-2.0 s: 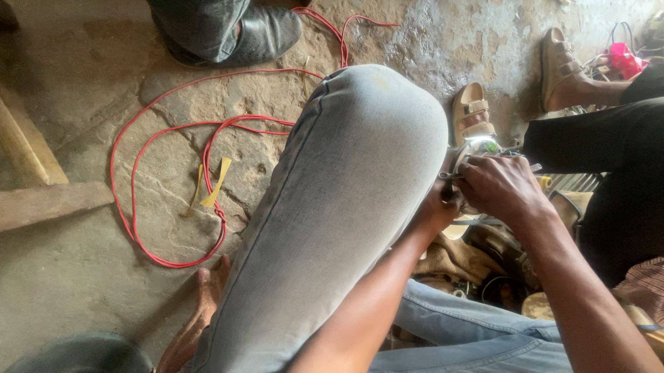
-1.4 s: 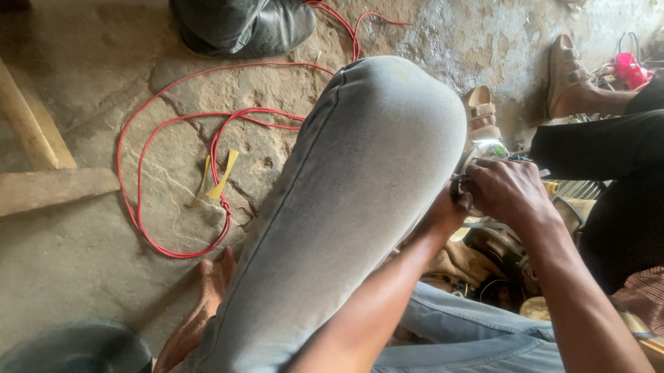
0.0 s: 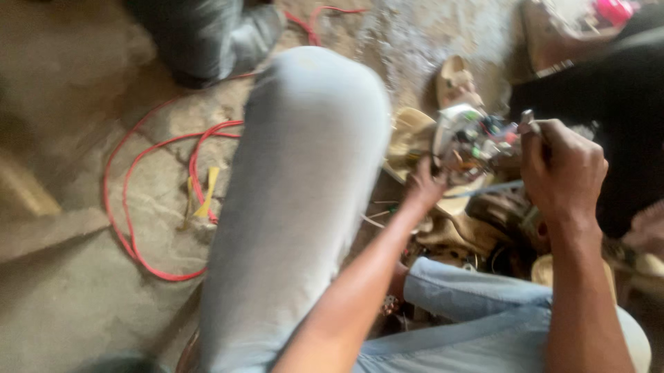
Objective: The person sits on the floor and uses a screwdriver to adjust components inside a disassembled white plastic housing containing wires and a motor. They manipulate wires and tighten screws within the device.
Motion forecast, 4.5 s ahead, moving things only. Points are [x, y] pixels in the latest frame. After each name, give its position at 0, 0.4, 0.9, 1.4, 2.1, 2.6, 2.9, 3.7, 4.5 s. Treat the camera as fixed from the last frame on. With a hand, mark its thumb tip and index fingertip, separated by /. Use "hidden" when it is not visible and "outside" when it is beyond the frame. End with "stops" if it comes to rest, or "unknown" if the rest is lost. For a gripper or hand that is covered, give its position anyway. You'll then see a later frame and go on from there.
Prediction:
round wired appliance assembly: [472, 143] [457, 161] [461, 159] [449, 159] stops
metal socket wrench: [529, 128] [471, 214] [467, 200] [462, 201] [459, 196] [464, 203] [457, 198] [456, 200] [452, 199]
left hand: [449, 168]/[431, 155] [439, 158]/[435, 147] [445, 178]/[434, 171] [434, 171]/[412, 168] [433, 172]/[407, 166] [437, 173]/[416, 168] [436, 174]/[415, 169] [434, 178]/[413, 173] [431, 178]/[410, 171]
right hand: [533, 131]/[530, 135] [466, 217]/[469, 198] [467, 204]/[470, 191] [459, 204]/[463, 194] [458, 198]/[461, 189] [461, 199]/[464, 191] [452, 195]/[458, 193] [447, 191]/[452, 193] [446, 191]/[448, 194]

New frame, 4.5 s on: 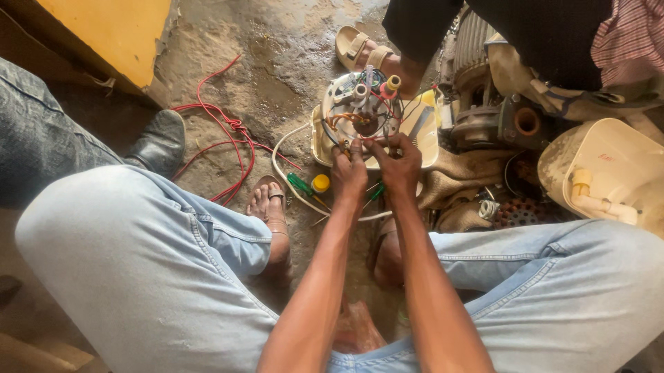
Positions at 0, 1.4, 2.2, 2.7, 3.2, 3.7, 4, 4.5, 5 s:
round wired appliance assembly: [362, 112] [364, 116] [341, 111] [334, 110] [338, 114] [341, 112] [348, 100] stops
metal socket wrench: [384, 146] [384, 149] [399, 108] [390, 115] [386, 121] [377, 117] [370, 119] [357, 121] [356, 126]
left hand: [355, 142]/[344, 146] [358, 143]/[346, 147] [321, 132]/[316, 130] [314, 130]/[312, 131] [305, 84]/[278, 47] [364, 71]/[367, 63] [348, 73]/[359, 63] [343, 70]/[352, 61] [343, 76]/[354, 63]
right hand: [370, 144]/[378, 143] [374, 149]/[380, 144] [381, 123]/[380, 111] [373, 118]/[375, 112] [370, 125]/[368, 118] [368, 121]/[361, 111] [352, 125]/[354, 124] [344, 123]/[347, 120] [340, 127]/[344, 120]

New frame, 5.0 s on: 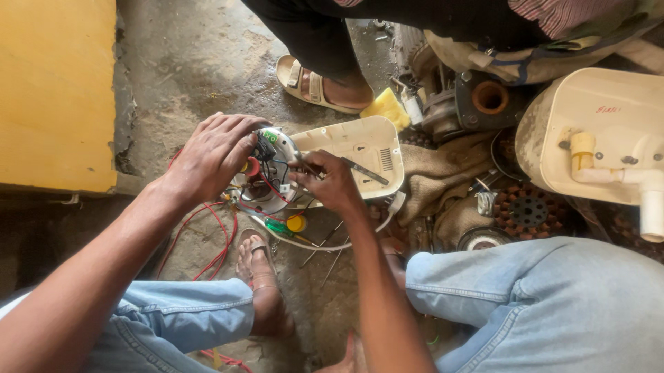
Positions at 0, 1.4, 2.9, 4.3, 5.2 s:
round wired appliance assembly: [265, 172] [262, 177] [262, 181] [265, 180] [268, 185]
metal socket wrench: [309, 169] [318, 174] [315, 179] [323, 175] [322, 177]
left hand: [249, 149]/[260, 127] [258, 142]/[266, 137] [259, 146]/[262, 133] [257, 144]/[265, 133] [266, 143]/[277, 134]
right hand: [291, 178]/[294, 167] [307, 187]/[306, 178] [304, 191]/[301, 180] [303, 186]/[307, 174] [306, 193]/[309, 182]

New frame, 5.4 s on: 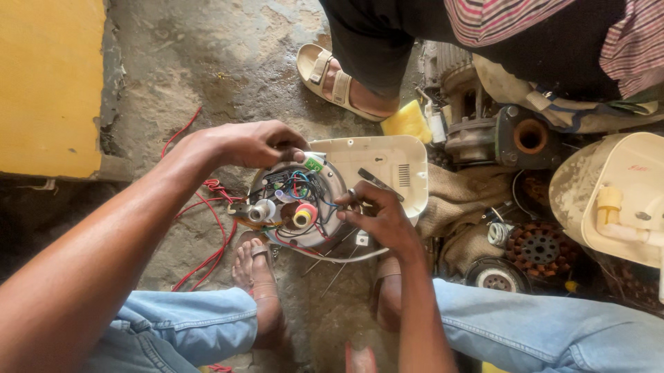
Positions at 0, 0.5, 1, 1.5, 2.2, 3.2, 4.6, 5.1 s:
round wired appliance assembly: [297, 205] [303, 195] [300, 195] [306, 194] [317, 200] [317, 197] [319, 201] [319, 209]
metal socket wrench: [356, 202] [363, 195] [363, 192] [370, 172] [337, 138] [329, 151] [319, 143] [299, 142]
left hand: [303, 158]/[307, 152] [315, 152]/[319, 139] [301, 155]/[305, 146] [300, 156]/[308, 141] [309, 162]/[315, 136] [311, 158]/[310, 131] [309, 164]/[320, 142] [317, 172]/[316, 145]
right hand: [339, 218]/[341, 205] [345, 206]/[349, 197] [344, 205]/[351, 194] [371, 180]/[361, 168] [329, 152]/[321, 148] [331, 157]/[324, 152] [322, 132]/[315, 134] [294, 137]/[279, 118]

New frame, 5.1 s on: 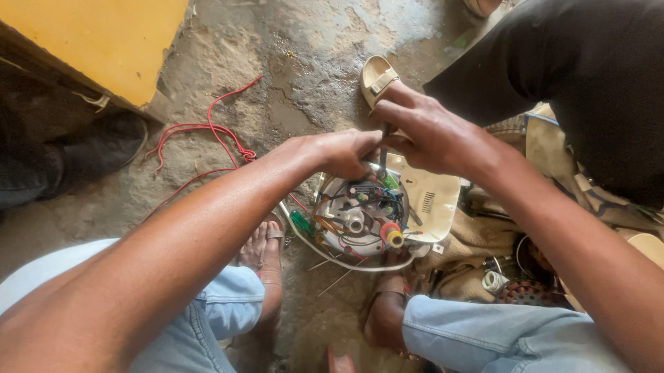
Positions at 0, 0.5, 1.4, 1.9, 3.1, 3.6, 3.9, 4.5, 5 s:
metal socket wrench: [384, 151] [374, 156] [403, 189] [412, 169] [403, 165] [407, 202] [402, 191] [388, 169] [400, 205]
left hand: [373, 180]/[375, 154] [370, 179]/[377, 157] [368, 171]/[381, 141] [373, 172]/[381, 148] [371, 178]/[375, 156] [368, 188]/[375, 165] [368, 184]/[378, 164] [368, 185]/[383, 160] [370, 178]/[371, 159]
right hand: [381, 145]/[375, 122] [364, 148]/[354, 128] [406, 205]/[418, 220] [433, 171]/[429, 170] [422, 156]/[422, 145] [421, 221]/[419, 220] [427, 194]/[418, 194] [392, 165]/[387, 153] [412, 224]/[411, 228]

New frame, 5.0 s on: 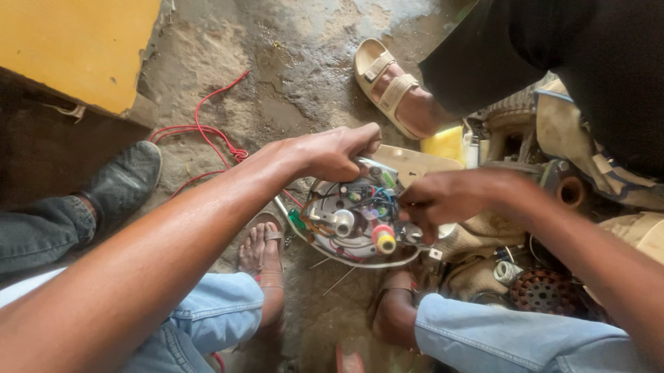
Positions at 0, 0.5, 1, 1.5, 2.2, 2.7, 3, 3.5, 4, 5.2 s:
round wired appliance assembly: [355, 212] [353, 215] [357, 213] [355, 212] [359, 215] [354, 213] [356, 215] [354, 213] [360, 215] [379, 181]
metal socket wrench: [394, 202] [392, 196] [399, 185] [405, 156] [385, 160] [390, 182] [396, 180] [385, 155] [383, 161] [441, 177]
left hand: [361, 174]/[362, 153] [359, 179]/[363, 155] [366, 175]/[370, 155] [366, 172]/[373, 151] [368, 174]/[375, 153] [366, 171]/[371, 150] [367, 174]/[371, 152] [366, 167]/[372, 148] [367, 172]/[380, 113] [363, 141]/[358, 109]
right hand: [408, 223]/[407, 226] [405, 219]/[401, 216] [421, 201]/[410, 199] [428, 166]/[425, 161] [393, 160]/[385, 145] [398, 192]/[407, 203] [404, 183]/[398, 193] [391, 167]/[387, 150] [409, 161]/[399, 146] [463, 200]/[448, 184]

